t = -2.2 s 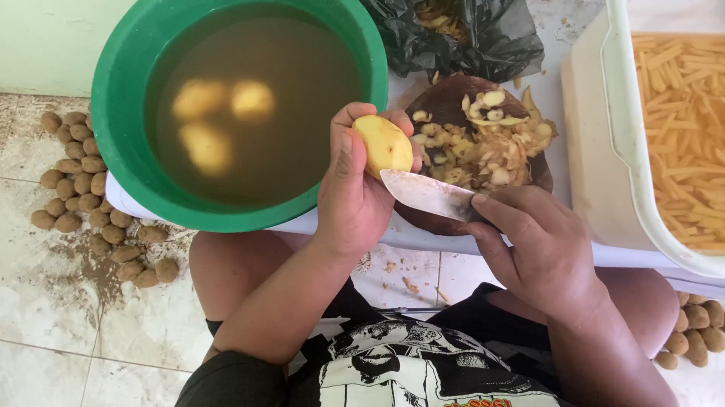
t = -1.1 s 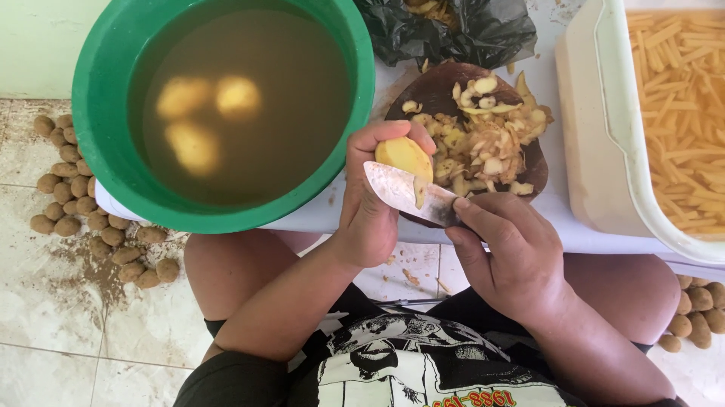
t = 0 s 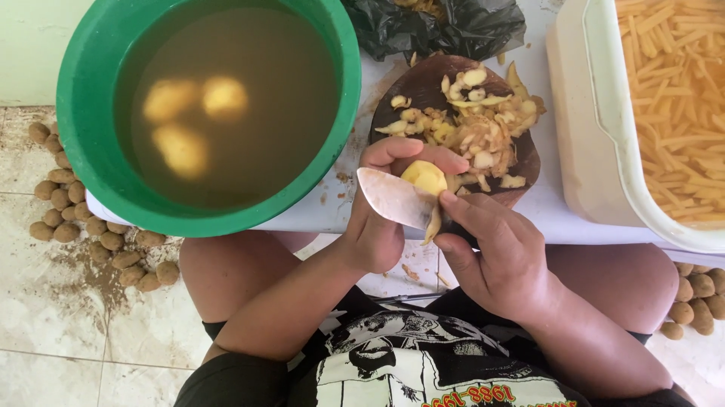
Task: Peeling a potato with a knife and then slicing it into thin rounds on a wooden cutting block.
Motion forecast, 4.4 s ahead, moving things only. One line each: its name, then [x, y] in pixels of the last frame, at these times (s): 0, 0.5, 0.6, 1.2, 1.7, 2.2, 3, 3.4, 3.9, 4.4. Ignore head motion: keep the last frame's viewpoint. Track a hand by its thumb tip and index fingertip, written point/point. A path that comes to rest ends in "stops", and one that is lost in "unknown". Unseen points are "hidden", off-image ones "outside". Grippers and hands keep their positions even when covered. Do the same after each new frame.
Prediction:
peeled yellow potato: [424, 181] [423, 191] [425, 196] [383, 183] [375, 162] [352, 139] [375, 163] [372, 168] [366, 173] [364, 175]
black-handled kitchen knife: [412, 206] [414, 213] [416, 217] [468, 119] [503, 72] [427, 188] [433, 206] stops
left hand: [410, 194]/[415, 149] [405, 213]/[402, 164] [403, 219]/[402, 165] [345, 172]/[359, 113] [325, 148]/[379, 117] [298, 133]/[335, 94] [395, 231]/[386, 123] [400, 224]/[383, 133] [407, 236]/[376, 138] [406, 236]/[374, 142]
right hand: [435, 234]/[449, 198] [439, 247]/[453, 201] [441, 254]/[455, 188] [488, 183]/[522, 119] [511, 154]/[492, 115] [457, 217]/[467, 192] [468, 230]/[475, 210] stops

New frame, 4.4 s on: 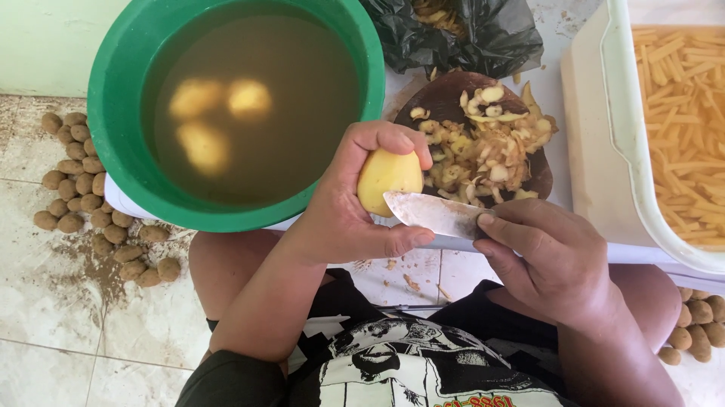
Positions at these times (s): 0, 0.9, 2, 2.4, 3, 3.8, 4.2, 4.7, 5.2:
peeled yellow potato: [391, 179] [393, 166] [412, 146] [415, 147] [410, 156] [405, 166] [394, 164] [403, 155] [402, 152]
black-handled kitchen knife: [449, 217] [488, 177] [500, 150] [528, 135] [479, 200] [467, 210] [491, 178] [512, 152] [513, 155]
left hand: [427, 240]/[404, 148] [421, 184]/[418, 127] [467, 178]/[425, 109] [458, 167]/[427, 103] [421, 204]/[417, 116] [437, 225]/[407, 133] [418, 205]/[399, 128] [458, 184]/[416, 117] [447, 175]/[414, 111]
right hand: [478, 239]/[488, 224] [502, 190]/[528, 186] [516, 196]/[534, 169] [529, 194]/[559, 161] [513, 232]/[513, 205] [494, 235]/[501, 214] [504, 208]/[524, 188] [528, 190]/[548, 169] [529, 199]/[549, 171]

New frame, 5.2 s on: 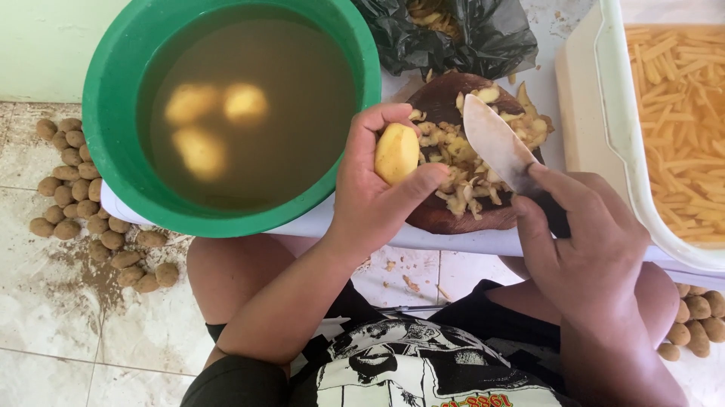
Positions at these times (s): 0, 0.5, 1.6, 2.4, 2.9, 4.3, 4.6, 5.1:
peeled yellow potato: [397, 154] [396, 149] [414, 162] [410, 160] [410, 155] [388, 153] [396, 159] [430, 187]
black-handled kitchen knife: [506, 155] [486, 174] [452, 208] [502, 148] [496, 147] [447, 204] [443, 207] [440, 198]
left hand: [441, 176]/[407, 113] [367, 141]/[393, 100] [391, 170]/[423, 121] [462, 181]/[424, 131] [453, 172]/[422, 120] [352, 136]/[380, 115] [363, 146]/[393, 124] [411, 182]/[429, 156]
right hand: [522, 198]/[542, 170] [507, 213]/[521, 178] [476, 232]/[486, 208] [519, 186]/[536, 164] [517, 189]/[531, 162] [474, 226]/[483, 205] [465, 224]/[476, 205] [461, 224]/[478, 201]

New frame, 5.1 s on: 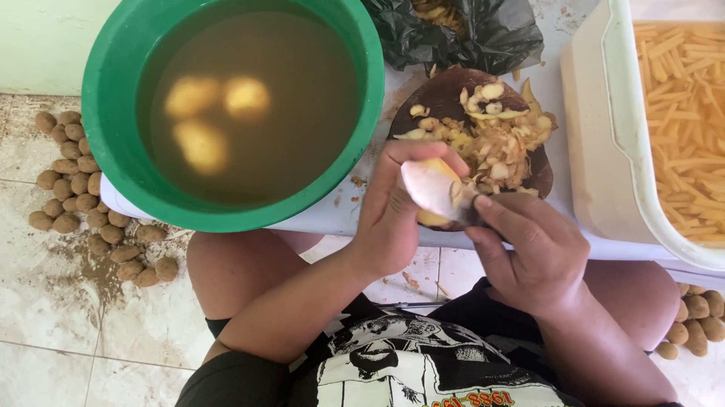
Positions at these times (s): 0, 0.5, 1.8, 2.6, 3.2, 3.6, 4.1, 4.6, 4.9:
peeled yellow potato: [437, 187] [412, 163] [400, 146] [412, 161] [421, 174] [448, 206] [423, 179] [441, 198] [429, 208]
black-handled kitchen knife: [446, 197] [472, 171] [440, 198] [432, 205] [430, 208] [435, 205] [426, 208] [430, 212] [462, 189]
left hand: [418, 181]/[437, 155] [456, 181]/[419, 133] [365, 143]/[393, 113] [369, 159]/[401, 136] [373, 164]/[412, 151] [433, 171]/[452, 183] [390, 142]/[426, 158] [414, 174]/[437, 180] [401, 163]/[434, 179]
right hand: [467, 224]/[485, 201] [495, 199]/[518, 173] [464, 224]/[475, 197] [458, 237]/[465, 205] [454, 232]/[457, 198] [458, 236]/[472, 202] [457, 234]/[465, 190] [462, 238]/[483, 191] [491, 228]/[515, 172]

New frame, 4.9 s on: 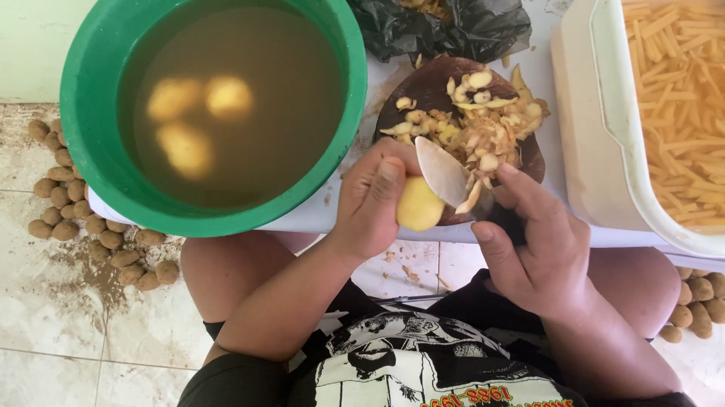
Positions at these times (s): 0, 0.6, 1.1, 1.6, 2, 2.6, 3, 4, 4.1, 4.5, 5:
peeled yellow potato: [419, 203] [419, 201] [421, 203] [411, 196] [398, 182] [418, 171] [398, 152] [389, 135] [393, 136] [404, 150] [417, 169]
black-handled kitchen knife: [452, 183] [418, 232] [483, 112] [497, 101] [506, 94] [506, 106] [503, 115] [441, 182] [444, 183] [436, 188] [424, 203]
left hand: [388, 159]/[423, 173] [390, 179]/[433, 186] [413, 179]/[430, 177] [394, 167]/[416, 168] [373, 157]/[402, 148] [438, 206]/[421, 148] [432, 176]/[391, 124] [400, 183]/[389, 97] [404, 185]/[390, 100] [416, 201]/[407, 119] [410, 216]/[423, 136]
right hand: [483, 223]/[506, 164] [452, 249]/[453, 196] [505, 184]/[519, 127] [508, 176]/[507, 121] [511, 175]/[514, 111] [501, 177]/[500, 169] [493, 180]/[535, 149] [470, 206]/[473, 184] [470, 207]/[476, 187] [457, 210]/[468, 193] [446, 224]/[459, 208]

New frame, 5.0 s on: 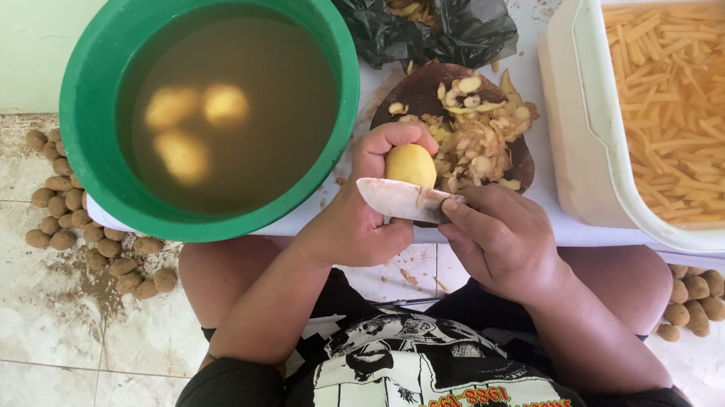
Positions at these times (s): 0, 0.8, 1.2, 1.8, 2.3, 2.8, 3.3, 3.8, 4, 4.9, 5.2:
peeled yellow potato: [410, 168] [404, 172] [397, 166] [386, 158] [394, 163] [382, 156] [375, 160] [372, 158] [370, 155] [367, 160] [370, 165]
black-handled kitchen knife: [419, 202] [486, 106] [450, 154] [439, 195] [444, 188] [438, 195] [445, 190] [444, 192] [445, 193] [444, 196] [445, 201]
left hand: [405, 215]/[415, 136] [388, 208]/[394, 108] [398, 202]/[397, 125] [387, 197]/[400, 124] [393, 200]/[409, 131] [389, 196]/[386, 121] [381, 204]/[380, 120] [380, 195]/[375, 116] [376, 194]/[372, 117] [374, 196]/[374, 122] [366, 207]/[393, 130]
right hand: [441, 222]/[453, 206] [496, 180]/[473, 139] [478, 197]/[487, 166] [468, 214]/[485, 180] [473, 207]/[496, 173] [467, 214]/[489, 179] [472, 210]/[488, 178] [475, 212]/[492, 178] stops

